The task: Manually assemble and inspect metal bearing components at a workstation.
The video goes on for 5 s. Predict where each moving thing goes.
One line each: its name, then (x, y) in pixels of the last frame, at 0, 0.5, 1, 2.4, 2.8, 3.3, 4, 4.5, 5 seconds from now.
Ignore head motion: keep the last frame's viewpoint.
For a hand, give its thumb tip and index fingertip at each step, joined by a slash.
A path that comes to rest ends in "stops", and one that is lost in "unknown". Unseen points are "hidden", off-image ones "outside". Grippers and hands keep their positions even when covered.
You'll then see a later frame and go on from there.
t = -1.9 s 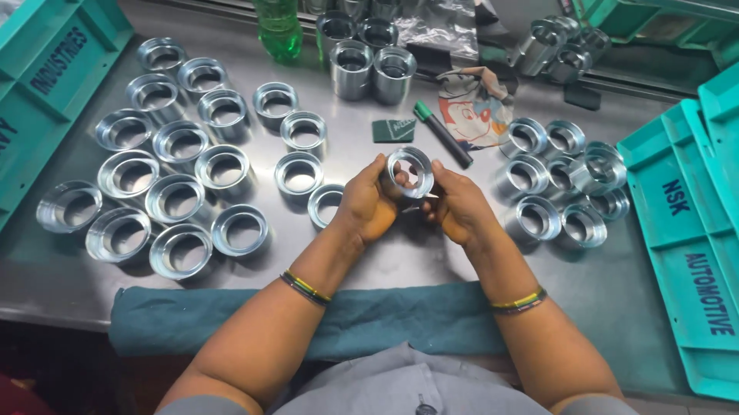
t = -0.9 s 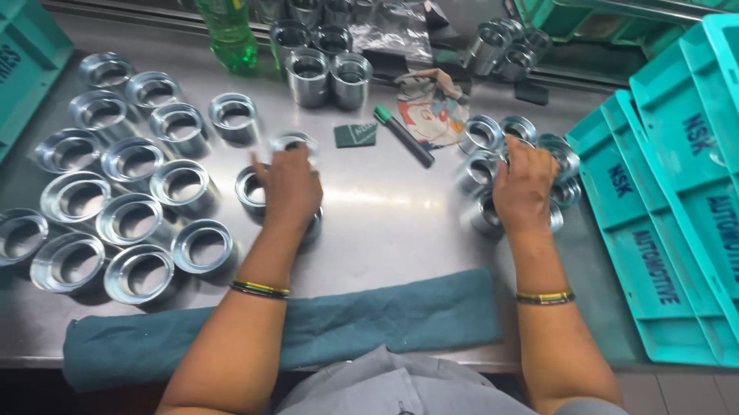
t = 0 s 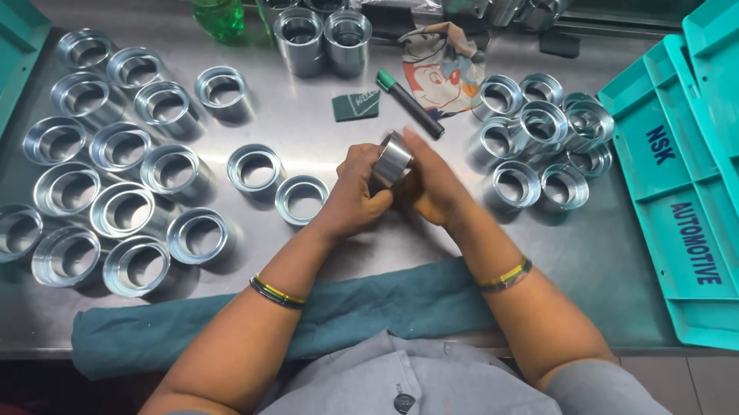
steel bearing ring: (393, 160) (385, 157) (385, 164) (351, 146) (353, 156) (350, 144) (347, 142) (363, 148) (368, 153)
cartoon-printed cloth rag: (445, 69) (445, 69) (445, 69) (439, 66) (372, 144) (375, 134) (470, 43) (468, 59) (468, 59)
green scouring pad: (356, 106) (356, 106) (356, 106) (356, 106) (356, 106) (356, 106) (356, 106) (406, 121) (394, 118)
left hand: (388, 195)/(390, 156) (389, 191)/(386, 146) (389, 193)/(387, 143) (364, 164)/(357, 144) (367, 169)/(357, 141) (365, 162)/(359, 137) (361, 164)/(359, 143) (366, 169)/(367, 151) (376, 177)/(376, 152)
right hand: (403, 138)/(388, 134) (381, 170)/(385, 129) (406, 143)/(386, 142) (438, 89)/(445, 75) (377, 150)/(381, 141) (367, 130)/(371, 129) (429, 82)/(428, 62) (408, 102)/(400, 111) (360, 114)/(351, 91)

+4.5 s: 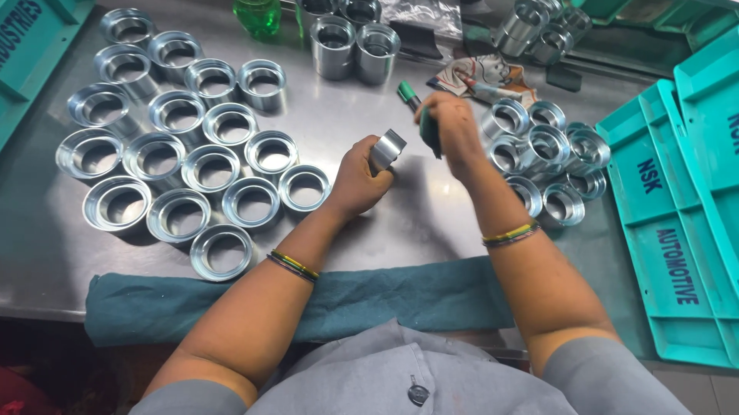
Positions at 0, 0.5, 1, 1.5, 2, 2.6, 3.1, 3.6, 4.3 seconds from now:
steel bearing ring: (387, 150) (389, 156) (382, 165) (395, 154) (403, 157) (399, 157) (470, 155) (474, 140) (474, 140)
steel bearing ring: (271, 154) (271, 154) (271, 154) (271, 154) (271, 154) (271, 154) (333, 153) (398, 152) (429, 169)
green scouring pad: (430, 130) (417, 126) (405, 122) (392, 118) stops
black marker with green cap: (419, 111) (419, 111) (419, 111) (419, 111) (419, 111) (419, 111) (438, 110) (435, 98) (435, 98)
left hand: (384, 172)/(386, 155) (392, 181)/(393, 157) (388, 177)/(389, 153) (388, 181)/(390, 138) (398, 189)/(402, 144) (376, 135)/(389, 150) (336, 139)/(299, 126) (396, 164)/(388, 153) (408, 200)/(414, 166)
right hand: (428, 114)/(419, 121) (382, 120)/(375, 97) (369, 123)/(369, 93) (447, 110)/(432, 118) (422, 148)/(399, 144) (439, 151)/(416, 163) (457, 184)/(465, 173) (422, 165)/(406, 171) (430, 167)/(419, 149)

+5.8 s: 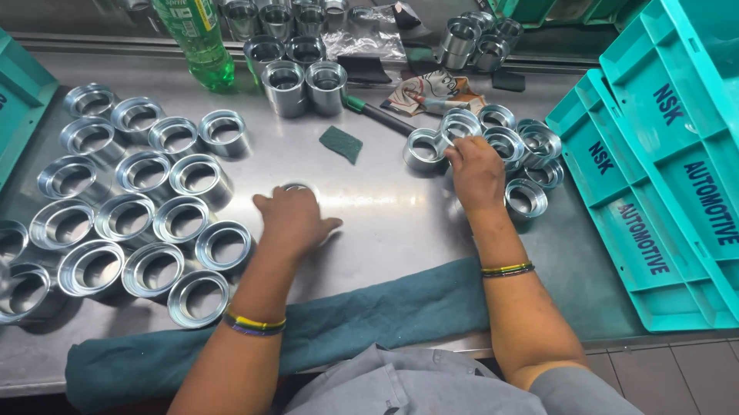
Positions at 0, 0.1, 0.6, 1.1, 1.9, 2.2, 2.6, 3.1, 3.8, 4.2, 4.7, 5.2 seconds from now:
steel bearing ring: (296, 196) (310, 193) (358, 197) (359, 191) (343, 204) (411, 195) (433, 190) stops
steel bearing ring: (199, 179) (199, 179) (199, 179) (199, 179) (199, 179) (199, 179) (313, 177) (348, 181) (347, 182) (336, 197) (476, 172) (474, 180)
steel bearing ring: hidden hidden hidden hidden hidden hidden hidden hidden hidden (224, 179) (290, 182) (368, 193)
left hand: (339, 222)/(307, 217) (341, 222)/(320, 209) (360, 223)/(362, 184) (363, 223)/(364, 182) (323, 166)/(341, 184) (283, 164)/(221, 142) (340, 194)/(325, 187) (351, 210)/(348, 171) (355, 208)/(354, 176) (306, 161)/(327, 176) (315, 195)/(294, 189) (356, 221)/(357, 178)
right hand: (443, 155)/(454, 145) (438, 150)/(445, 138) (373, 167)/(350, 184) (369, 176)/(353, 171) (365, 175)/(355, 194) (406, 214)/(416, 202) (380, 166)/(381, 167) (375, 174)/(349, 184) (364, 176)/(356, 166) (366, 184)/(353, 195) (461, 180)/(461, 170) (368, 173)/(358, 174)

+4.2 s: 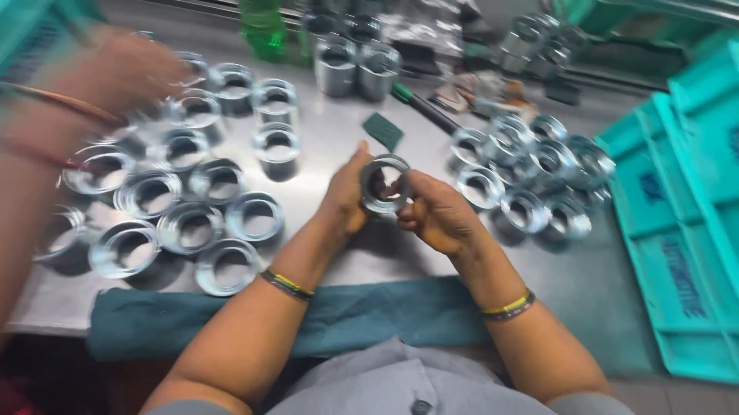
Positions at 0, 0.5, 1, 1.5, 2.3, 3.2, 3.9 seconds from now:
steel bearing ring: (386, 184) (536, 182) (532, 191) stops
steel bearing ring: (277, 151) (338, 164) (417, 185) (412, 176) (383, 188) (447, 171) (447, 171)
steel bearing ring: hidden hidden hidden hidden (244, 145) (409, 179) (410, 180)
left hand: (358, 145)/(375, 163) (359, 180)/(339, 172) (398, 212)/(407, 168) (402, 208)/(411, 170) (338, 145)/(336, 154) (405, 204)/(407, 172) (405, 206)/(409, 168)
right hand: (417, 176)/(401, 185) (515, 186)/(517, 176) (419, 165)/(407, 165) (416, 171)/(406, 153) (391, 198)/(385, 199) (426, 173)/(414, 166) (426, 169)/(404, 165)

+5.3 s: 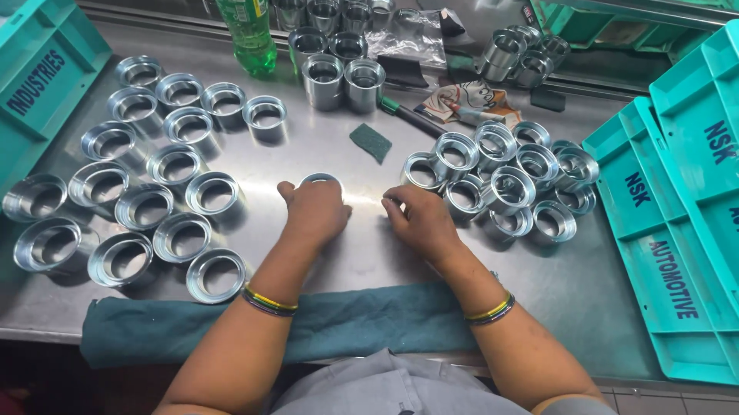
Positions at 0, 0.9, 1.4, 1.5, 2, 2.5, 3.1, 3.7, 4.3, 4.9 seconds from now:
steel bearing ring: (320, 190) (395, 183) (387, 178) (387, 178) (366, 196) (389, 151) stops
steel bearing ring: hidden (273, 162) (273, 162) (273, 162) (273, 161) (343, 169) (385, 183) (389, 186) (377, 198) (382, 187)
steel bearing ring: hidden hidden hidden hidden hidden hidden hidden hidden (297, 175) (359, 166)
left hand: (349, 211)/(335, 200) (389, 212)/(394, 175) (392, 206)/(394, 174) (375, 174)/(380, 170) (325, 158)/(303, 152) (359, 185)/(345, 176) (384, 213)/(381, 168) (387, 212)/(385, 176) (351, 176)/(331, 164) (368, 181)/(364, 163)
right hand: (386, 203)/(388, 197) (407, 176)/(390, 165) (407, 177)/(395, 165) (420, 175)/(396, 181) (362, 216)/(368, 209) (380, 184)/(383, 184) (400, 183)/(386, 169) (402, 183)/(389, 167) (373, 222)/(380, 205) (403, 184)/(385, 191)

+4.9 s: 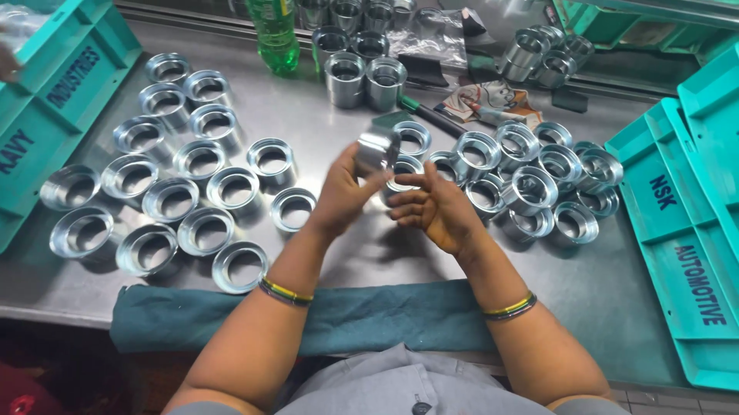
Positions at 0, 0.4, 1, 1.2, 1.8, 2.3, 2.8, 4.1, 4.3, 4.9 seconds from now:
steel bearing ring: (376, 150) (413, 170) (404, 174) (392, 171) (403, 132) (392, 133) stops
steel bearing ring: (294, 211) (294, 211) (294, 211) (294, 211) (294, 211) (334, 193) (378, 172) (397, 187) (390, 187) (395, 160)
left hand: (383, 168)/(380, 151) (402, 204)/(404, 162) (401, 205)/(404, 163) (403, 186)/(398, 161) (353, 141)/(354, 144) (377, 192)/(347, 169) (394, 192)/(393, 176) (402, 211)/(404, 176) (397, 191)/(400, 181) (338, 154)/(321, 142)
right hand: (418, 172)/(399, 179) (428, 165)/(411, 156) (419, 166)/(403, 149) (417, 168)/(408, 156) (404, 152)/(416, 138) (391, 214)/(394, 202) (415, 179)/(386, 199) (407, 180)/(398, 165) (425, 172)/(405, 174) (399, 192)/(399, 173)

